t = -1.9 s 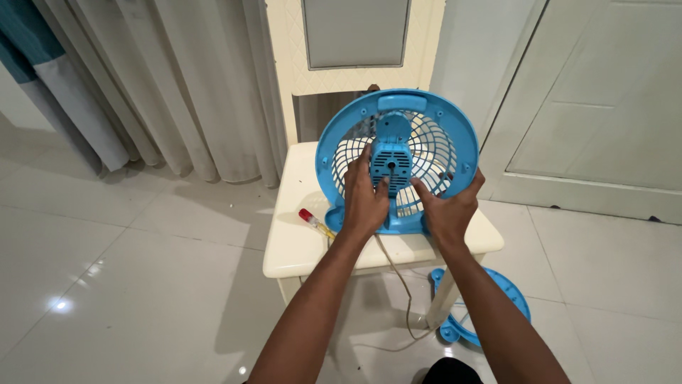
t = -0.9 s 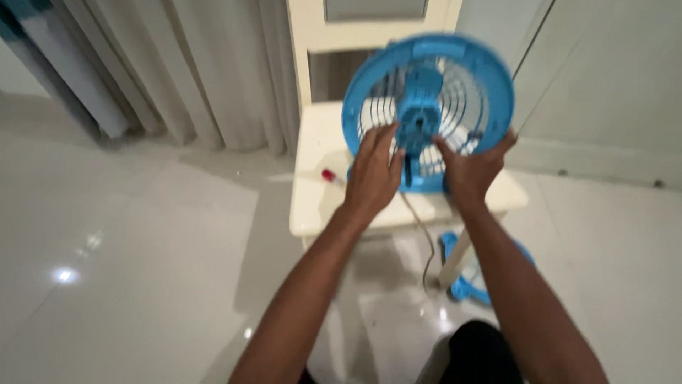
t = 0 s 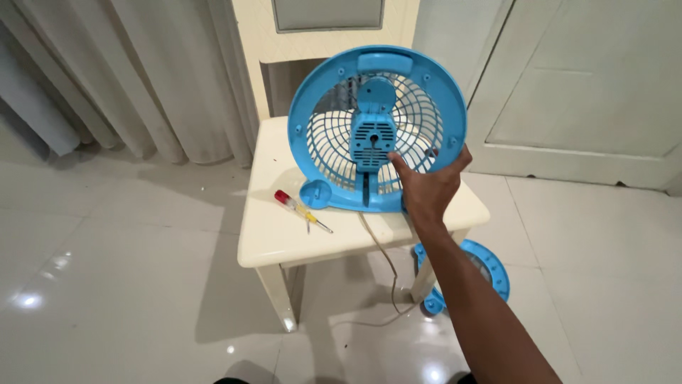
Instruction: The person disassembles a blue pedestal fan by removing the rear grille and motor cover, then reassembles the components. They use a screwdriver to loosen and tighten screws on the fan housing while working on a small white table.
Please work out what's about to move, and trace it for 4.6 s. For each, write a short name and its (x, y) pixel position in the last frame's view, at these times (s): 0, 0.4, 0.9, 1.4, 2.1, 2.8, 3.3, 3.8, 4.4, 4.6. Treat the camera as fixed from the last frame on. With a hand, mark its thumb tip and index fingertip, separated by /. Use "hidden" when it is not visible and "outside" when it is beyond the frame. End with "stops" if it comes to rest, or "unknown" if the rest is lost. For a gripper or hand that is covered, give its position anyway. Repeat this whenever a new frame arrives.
red and yellow screwdriver: (303, 211) (303, 211) (303, 211) (303, 211) (303, 211) (303, 211) (303, 211) (303, 211) (309, 214) (310, 197)
small metal screw: hidden hidden hidden (346, 184) (352, 151) (358, 143) hidden hidden hidden hidden
left hand: (382, 383)/(385, 378) outside (384, 345)/(390, 337) (354, 183)/(356, 185) (348, 159)/(351, 147) (352, 152)/(357, 142) (356, 145)/(348, 138) (334, 169)/(342, 153) (294, 215)/(302, 209) (296, 203)/(304, 191)

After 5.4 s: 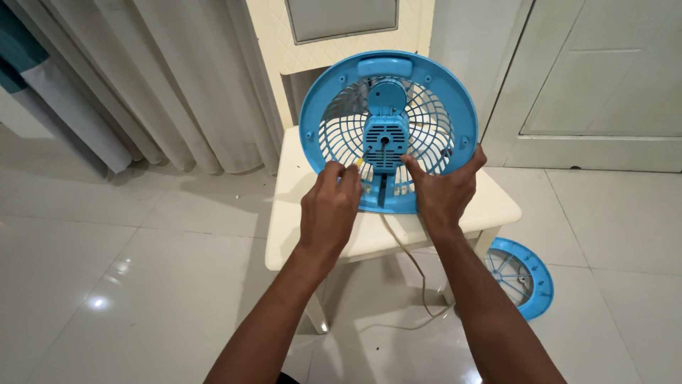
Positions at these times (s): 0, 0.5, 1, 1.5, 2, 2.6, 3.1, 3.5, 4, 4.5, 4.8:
left hand: (359, 180)/(355, 169) (366, 174)/(366, 158) (363, 174)/(359, 161) (368, 178)/(364, 169) (364, 179)/(364, 165) (365, 176)/(356, 163) (365, 178)/(363, 157) (367, 176)/(364, 151) (364, 180)/(368, 147) (366, 170)/(355, 139) (362, 177)/(366, 143)

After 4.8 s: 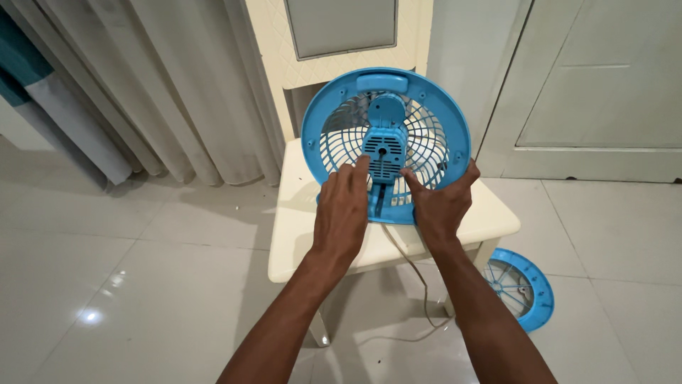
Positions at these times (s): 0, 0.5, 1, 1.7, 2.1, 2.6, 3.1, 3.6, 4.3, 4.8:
red and yellow screwdriver: hidden hidden hidden (364, 177) (365, 176) (347, 195) (331, 213) (341, 228) (353, 241) (322, 211)
small metal screw: hidden hidden hidden hidden hidden hidden (339, 247) hidden hidden (343, 212)
left hand: (361, 190)/(365, 158) (364, 188)/(360, 157) (358, 195)/(363, 164) (367, 184)/(359, 184) (364, 198)/(369, 189) (367, 196)/(370, 186) (321, 226)/(323, 212) (335, 238)/(332, 233) (328, 250)/(330, 241) (339, 217)/(342, 214)
right hand: (403, 174)/(465, 157) (403, 173)/(465, 157) (403, 175)/(465, 158) (405, 176)/(467, 160) (405, 178)/(467, 163) (406, 179)/(468, 164) (425, 193)/(469, 163) (431, 203)/(449, 187) (430, 206)/(454, 188) (448, 204)/(471, 188)

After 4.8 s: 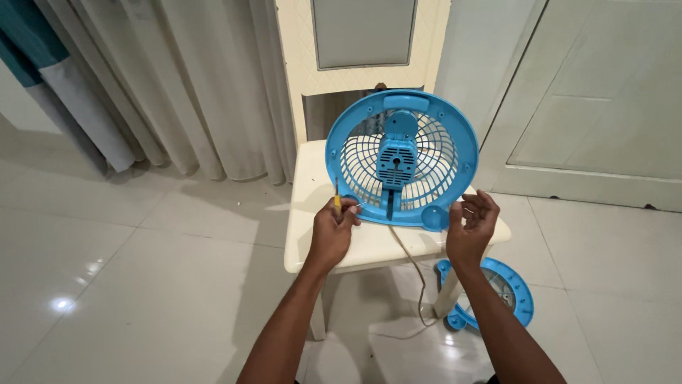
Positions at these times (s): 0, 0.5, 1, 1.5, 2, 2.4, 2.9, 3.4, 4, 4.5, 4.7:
red and yellow screwdriver: (338, 203) (340, 203) (352, 204) (372, 217) (375, 217) (378, 222) hidden hidden hidden hidden hidden
small metal screw: (359, 205) (363, 207) (373, 207) (403, 197) (405, 194) (402, 197) (404, 196) hidden hidden hidden hidden
left hand: (354, 209)/(357, 207) (360, 211)/(363, 210) (368, 212)/(367, 211) (375, 223)/(373, 211) (375, 225)/(374, 215) (381, 227)/(379, 216) (384, 229)/(397, 195) (369, 216)/(375, 190) (381, 209)/(387, 182) (397, 194)/(401, 173) (396, 190)/(400, 172)
right hand: (454, 205)/(477, 192) (402, 217)/(406, 209) (380, 212)/(381, 205) (408, 198)/(413, 193) (406, 199)/(411, 191) (403, 201)/(409, 192) (402, 200)/(403, 193) (435, 205)/(466, 197) (432, 197)/(455, 170) (424, 203)/(436, 179) (425, 204)/(438, 180)

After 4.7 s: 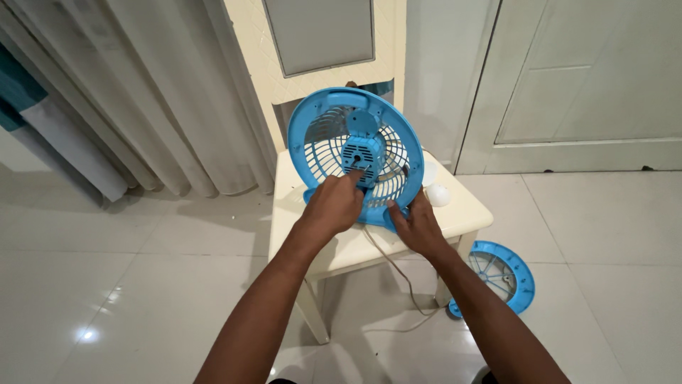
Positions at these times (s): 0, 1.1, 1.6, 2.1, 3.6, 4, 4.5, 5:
left hand: (357, 194)/(360, 174) (365, 184)/(368, 175) (367, 186)/(365, 172) (347, 183)/(343, 179) (355, 189)/(348, 171) (354, 191)/(349, 175) (353, 187)/(348, 181) (357, 184)/(354, 186)

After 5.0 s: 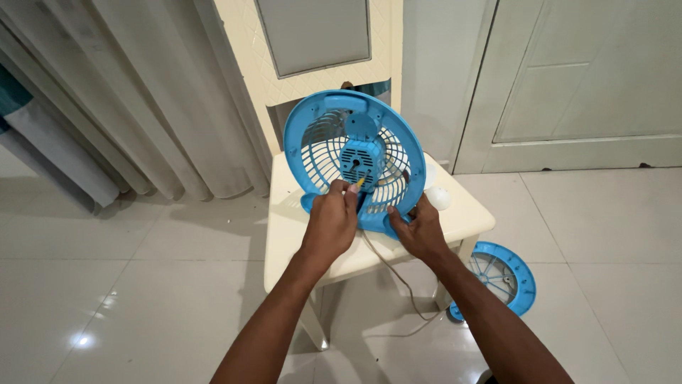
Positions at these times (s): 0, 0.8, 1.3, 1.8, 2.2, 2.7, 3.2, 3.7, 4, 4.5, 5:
left hand: (354, 188)/(351, 189) (354, 196)/(351, 190) (360, 182)/(363, 183) (358, 189)/(358, 175) (357, 196)/(357, 185) (358, 185)/(355, 181) (353, 197)/(357, 184) (359, 183)/(360, 178) (353, 195)/(357, 181) (357, 184)/(357, 181) (357, 196)/(354, 189)

